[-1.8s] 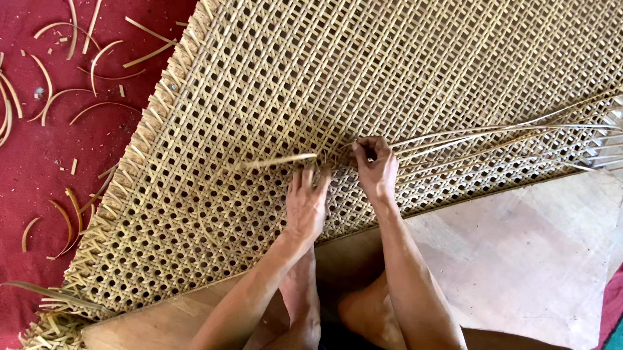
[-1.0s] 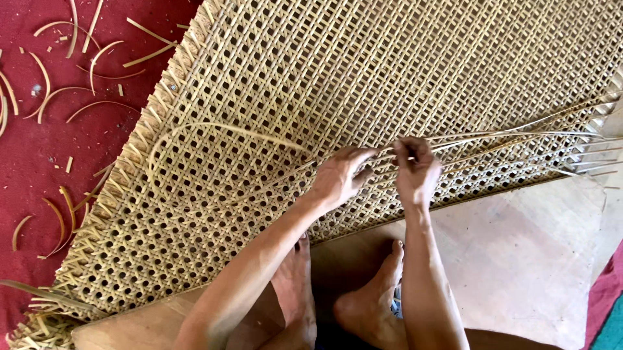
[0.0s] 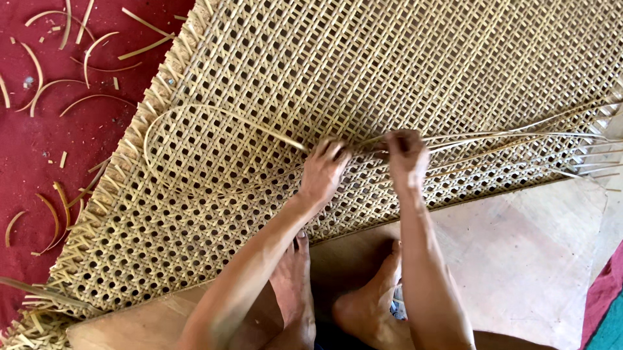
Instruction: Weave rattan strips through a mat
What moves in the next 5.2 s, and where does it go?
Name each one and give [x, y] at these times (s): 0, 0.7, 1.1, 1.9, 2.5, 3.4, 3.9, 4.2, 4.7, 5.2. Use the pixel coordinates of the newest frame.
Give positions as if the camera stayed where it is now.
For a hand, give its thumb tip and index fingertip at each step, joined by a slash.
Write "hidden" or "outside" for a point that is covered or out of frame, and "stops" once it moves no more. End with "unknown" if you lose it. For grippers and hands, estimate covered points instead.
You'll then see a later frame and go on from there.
long thin rattan strip: [209, 108] [312, 163] [422, 146] [496, 149] [466, 147] [482, 188] [482, 188] [482, 188] hidden hidden
left hand: [338, 160]/[350, 153] [279, 155]/[273, 146] [347, 159]/[291, 119] [308, 162]/[315, 129] [310, 165]/[315, 138] [298, 221]/[303, 202] [199, 271]/[212, 247] [112, 301]/[132, 240] outside outside
right hand: [388, 136]/[390, 133] [566, 121]/[559, 114] [397, 142]/[390, 145] [493, 121]/[485, 121] [479, 125]/[477, 132] [375, 249]/[374, 251] outside/[316, 348] outside [363, 347]/[356, 342] [262, 200]/[270, 190]

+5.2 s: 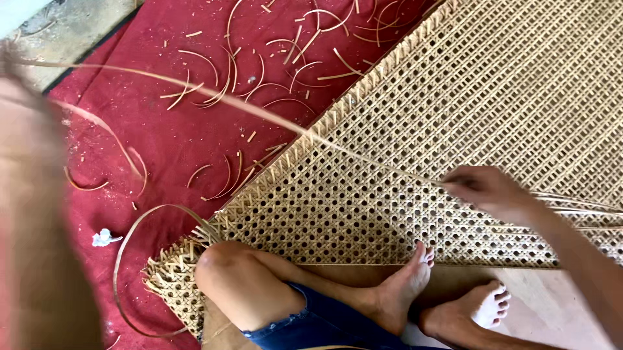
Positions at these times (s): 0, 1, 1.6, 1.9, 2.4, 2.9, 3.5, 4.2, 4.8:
long thin rattan strip: [258, 112] [144, 117] [146, 114] [145, 112] [146, 113] [143, 115] [146, 115] [150, 120] [155, 123]
left hand: [24, 82]/[27, 80] [263, 191]/[264, 189] [269, 189]/[269, 188] [262, 188]/[263, 190] [264, 185]/[263, 186] [269, 184]/[268, 187] [273, 191]/[274, 189] [266, 188]/[265, 190] [267, 188]/[267, 192]
right hand: [448, 187]/[441, 186] [284, 182]/[287, 179] [283, 184]/[285, 180] [283, 184]/[285, 180] [284, 183]/[284, 179] [283, 184]/[285, 180] [271, 189]/[270, 175] [273, 186]/[274, 177] [279, 187]/[277, 182]

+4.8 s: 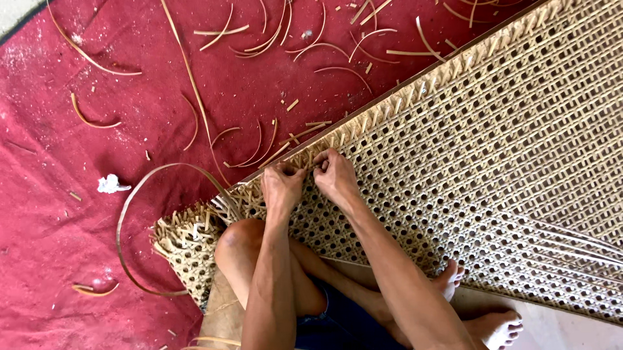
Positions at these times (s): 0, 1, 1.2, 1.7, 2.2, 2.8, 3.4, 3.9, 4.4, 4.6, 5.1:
long thin rattan strip: [190, 74] [184, 78] [186, 84] [188, 91] [199, 84] [199, 84] [202, 84] [211, 97] [211, 103] [208, 103] [209, 108]
left hand: [306, 177]/[304, 180] [299, 178]/[299, 174] [299, 171]/[299, 168] [312, 162]/[323, 156] [314, 185]/[314, 181] [319, 178]/[321, 172] [312, 182]/[324, 168] [314, 170]/[321, 163] [335, 186]/[333, 184] [332, 191]/[326, 189] [329, 185]/[326, 185]
right hand: [316, 176]/[315, 170] [310, 161]/[316, 156] [314, 164]/[319, 163] [344, 174]/[347, 175] [325, 171]/[328, 171] [325, 171]/[330, 168] [350, 161]/[352, 164] [397, 171]/[398, 173] [353, 171]/[352, 170] [343, 173]/[344, 172] [338, 175]/[345, 172]

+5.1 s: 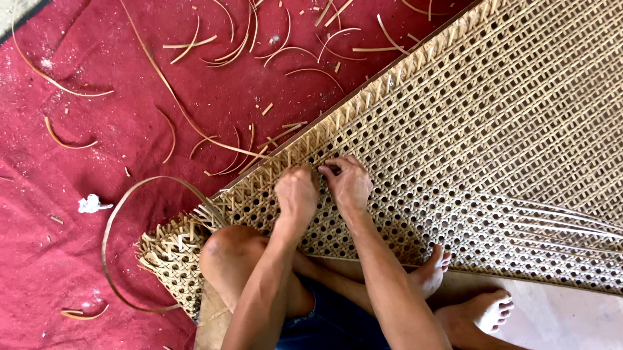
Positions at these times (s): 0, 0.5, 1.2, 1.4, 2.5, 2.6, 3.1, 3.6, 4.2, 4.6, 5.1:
long thin rattan strip: [185, 113] [189, 120] [201, 117] [215, 126] [297, 120] [293, 120] [343, 169] [378, 172] [392, 166] [427, 127] [451, 140]
left hand: [312, 180]/[310, 180] [284, 154]/[275, 156] [265, 146]/[257, 148] [265, 148]/[259, 147] [264, 152]/[260, 151] [265, 152]/[261, 152] [265, 155]/[263, 153] [269, 158]/[265, 154] [266, 159]/[265, 155] [266, 161]/[263, 152] [268, 164]/[263, 155]
right hand: [320, 169]/[326, 166] [392, 157]/[398, 157] [381, 164]/[375, 162] [470, 179]/[468, 186] [354, 167]/[348, 160] [361, 169]/[353, 162] [535, 185]/[529, 191] [358, 168]/[350, 165] [529, 189]/[511, 193] [352, 166]/[354, 162] [349, 171]/[344, 170]

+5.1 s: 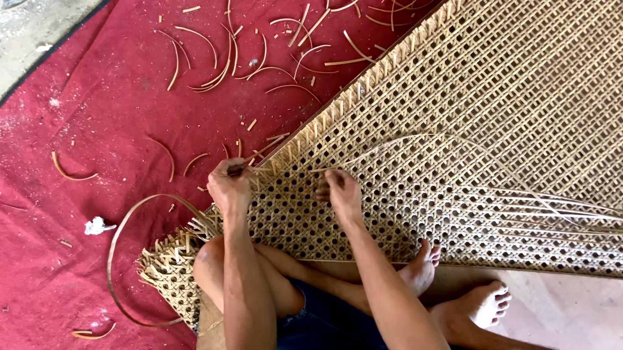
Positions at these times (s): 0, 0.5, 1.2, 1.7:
long thin rattan strip: [419, 135] [413, 157] [449, 184] [452, 202]
left hand: [252, 174]/[247, 166] [259, 173]/[255, 166] [291, 175]/[292, 162] [297, 214]/[290, 194]
right hand: [327, 173]/[323, 174] [343, 170]/[339, 177] [440, 184]/[434, 185] [585, 205]/[581, 201]

